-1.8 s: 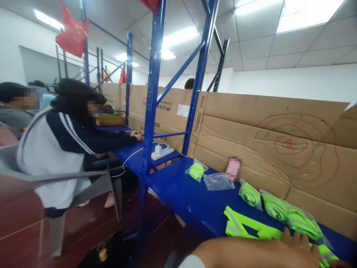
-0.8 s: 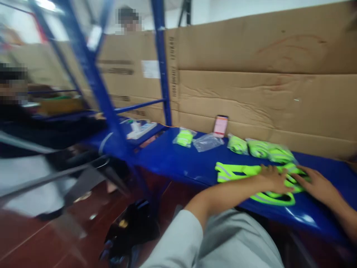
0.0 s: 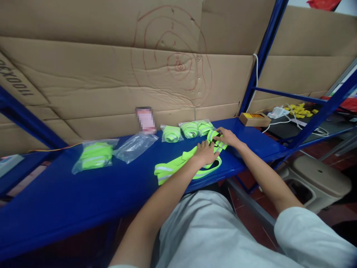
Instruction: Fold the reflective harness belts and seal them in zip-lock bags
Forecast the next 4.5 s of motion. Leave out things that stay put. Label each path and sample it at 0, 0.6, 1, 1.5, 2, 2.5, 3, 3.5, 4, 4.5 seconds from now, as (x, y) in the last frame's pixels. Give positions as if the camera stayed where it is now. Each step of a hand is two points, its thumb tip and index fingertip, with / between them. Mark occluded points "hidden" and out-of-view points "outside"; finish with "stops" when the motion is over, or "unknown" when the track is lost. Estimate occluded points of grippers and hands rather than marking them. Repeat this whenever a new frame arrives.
neon green reflective harness belt: (192, 160) (195, 160) (195, 160) (196, 158) (198, 157) (199, 159) (197, 161) (198, 160) (211, 152) (207, 146)
left hand: (220, 152)/(212, 143) (222, 155)/(213, 145) (222, 155)/(213, 145) (219, 156)/(213, 147) (219, 153)/(213, 152) (208, 140)/(208, 142) (204, 147)/(206, 139) (212, 145)/(210, 133) (222, 149)/(221, 142) (224, 152)/(222, 141)
right hand: (213, 137)/(215, 132) (211, 139)/(208, 135) (216, 142)/(209, 133) (212, 147)/(205, 142) (212, 144)/(211, 136) (210, 146)/(212, 139) (206, 148)/(203, 140) (209, 144)/(213, 141) (221, 136)/(226, 135) (222, 135)/(225, 131)

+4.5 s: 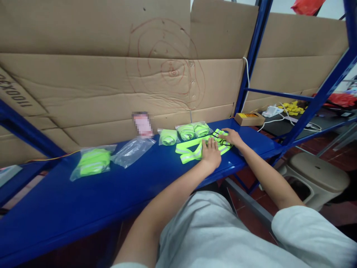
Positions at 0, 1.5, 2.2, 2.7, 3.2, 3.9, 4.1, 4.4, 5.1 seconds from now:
neon green reflective harness belt: (204, 147) (201, 151) (205, 150) (204, 150) (202, 148) (206, 144) (203, 148) (201, 152) (205, 159)
left hand: (220, 151)/(218, 142) (214, 149)/(208, 140) (205, 168)/(205, 154) (203, 155)/(203, 142) (196, 160)/(198, 147) (201, 158)/(204, 148) (203, 160)/(204, 150) (203, 165)/(205, 154) (204, 182)/(206, 165)
right hand: (218, 136)/(222, 131) (211, 142)/(209, 138) (208, 141)/(207, 143) (209, 148)/(213, 139) (206, 146)/(211, 142) (208, 139)/(209, 134) (209, 144)/(199, 137) (205, 154)/(195, 148) (200, 152)/(201, 146)

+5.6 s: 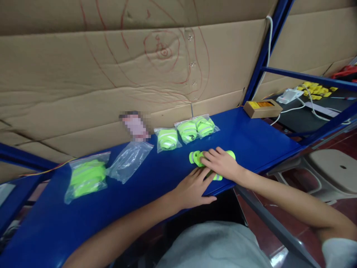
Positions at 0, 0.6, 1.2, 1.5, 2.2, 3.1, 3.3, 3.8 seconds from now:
neon green reflective harness belt: (212, 162) (216, 163) (221, 163) (220, 158) (219, 158) (216, 155) (212, 154) (193, 159)
empty clear zip-lock bag: (129, 162) (129, 162) (129, 162) (129, 162) (129, 162) (129, 162) (134, 155) (162, 166)
left hand: (215, 199)/(216, 175) (195, 167)/(196, 159) (203, 164)/(203, 164) (207, 163)/(207, 163) (214, 167)/(208, 162) (165, 152)/(149, 135) (141, 164)/(119, 144) (160, 181)/(152, 156)
right hand: (207, 161)/(203, 160) (216, 170)/(208, 165) (216, 184)/(207, 170) (214, 170)/(210, 167) (210, 170)/(212, 165) (214, 158)/(206, 156) (211, 155)/(205, 152) (179, 153)/(183, 155)

